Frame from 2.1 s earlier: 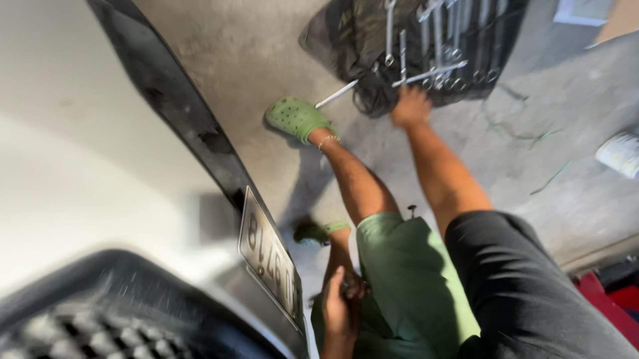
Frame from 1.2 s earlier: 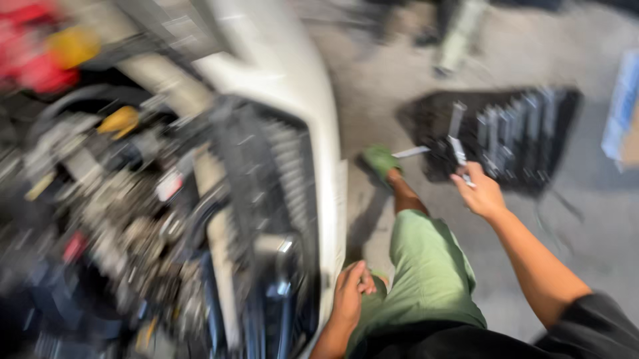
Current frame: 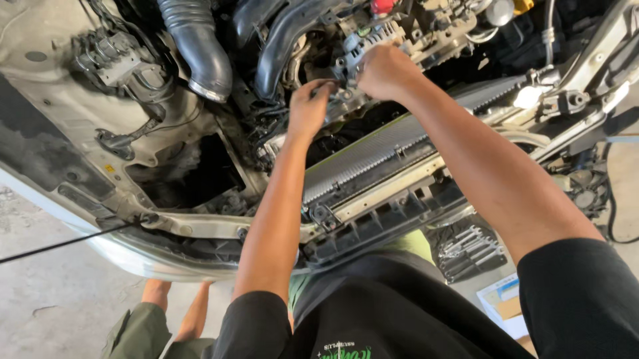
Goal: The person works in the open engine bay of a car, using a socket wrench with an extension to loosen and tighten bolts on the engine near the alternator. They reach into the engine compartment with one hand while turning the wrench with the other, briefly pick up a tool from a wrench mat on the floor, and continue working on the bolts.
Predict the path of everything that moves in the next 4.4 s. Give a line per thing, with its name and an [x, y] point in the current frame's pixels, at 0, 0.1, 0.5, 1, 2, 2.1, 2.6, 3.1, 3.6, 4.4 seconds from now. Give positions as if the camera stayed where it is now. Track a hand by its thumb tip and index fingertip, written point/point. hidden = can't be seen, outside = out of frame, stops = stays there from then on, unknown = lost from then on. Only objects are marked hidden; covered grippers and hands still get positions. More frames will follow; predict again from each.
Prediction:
chrome socket wrench with extension: [357, 76] [356, 74] [358, 66] [390, 124] outside outside outside [296, 105] [415, 73] [292, 24]
left hand: [330, 83]/[334, 81] [343, 80]/[345, 78] [351, 81]/[354, 77] [352, 75]/[357, 73] [360, 78]/[357, 73] [360, 77]/[357, 73] [365, 75]/[362, 64] [351, 67]/[353, 59] [366, 78]/[361, 66] [365, 80]/[350, 53]
right hand: [358, 76]/[366, 75] [359, 76]/[367, 71] [365, 71]/[378, 85] [363, 72]/[363, 76] [364, 74]/[368, 73] [361, 70]/[366, 69] outside [306, 98]/[320, 93] [425, 83]/[419, 76] [295, 45]/[290, 4]

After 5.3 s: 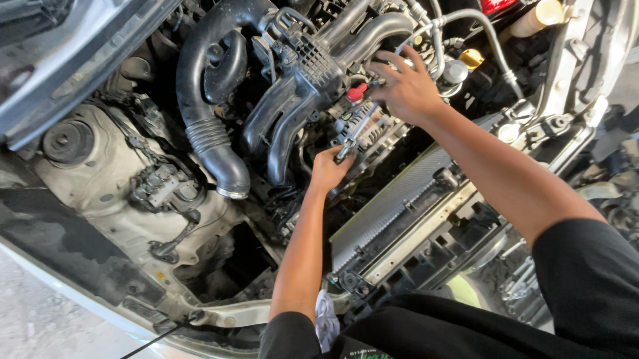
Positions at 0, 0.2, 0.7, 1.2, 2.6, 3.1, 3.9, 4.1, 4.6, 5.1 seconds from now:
chrome socket wrench with extension: [371, 108] [331, 116] [338, 164] [386, 159] [360, 186] [377, 117] [285, 150] [299, 146] [317, 109] [446, 155]
left hand: [354, 156]/[350, 149] [353, 161]/[350, 152] [351, 157]/[352, 150] [356, 150]/[348, 149] [353, 145]/[346, 146] [352, 143]/[343, 147] [349, 150]/[342, 146] [344, 150]/[337, 145] [369, 214]/[376, 195] [408, 243]/[419, 223]
right hand: [389, 98]/[374, 102] [333, 102]/[317, 99] [309, 214]/[313, 205] [411, 173]/[389, 152] [369, 214]/[360, 194] [402, 116]/[391, 107] [299, 156]/[287, 149] [328, 149]/[329, 141] [355, 135]/[362, 128] [455, 186]/[451, 192]

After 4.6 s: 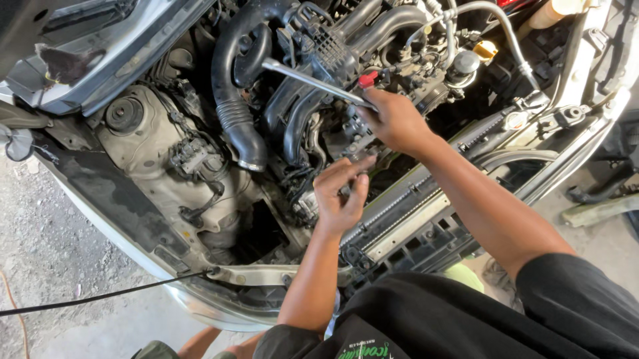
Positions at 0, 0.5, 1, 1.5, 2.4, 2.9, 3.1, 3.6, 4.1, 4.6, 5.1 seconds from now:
chrome socket wrench with extension: [327, 88] [451, 139] [474, 199] [478, 212] [447, 226] [442, 219] [441, 219] [439, 214] stops
left hand: [363, 176]/[371, 160] [388, 191]/[401, 177] [385, 190]/[386, 203] [397, 183]/[385, 187] [350, 136]/[343, 136] [351, 133]/[345, 134] [351, 131]/[343, 131] [354, 133]/[344, 135] stops
right hand: [360, 112]/[368, 107] [459, 169]/[455, 174] [440, 235]/[430, 234] [437, 223]/[425, 210] [464, 207]/[465, 201] [461, 204]/[464, 199] [461, 204]/[465, 199] stops

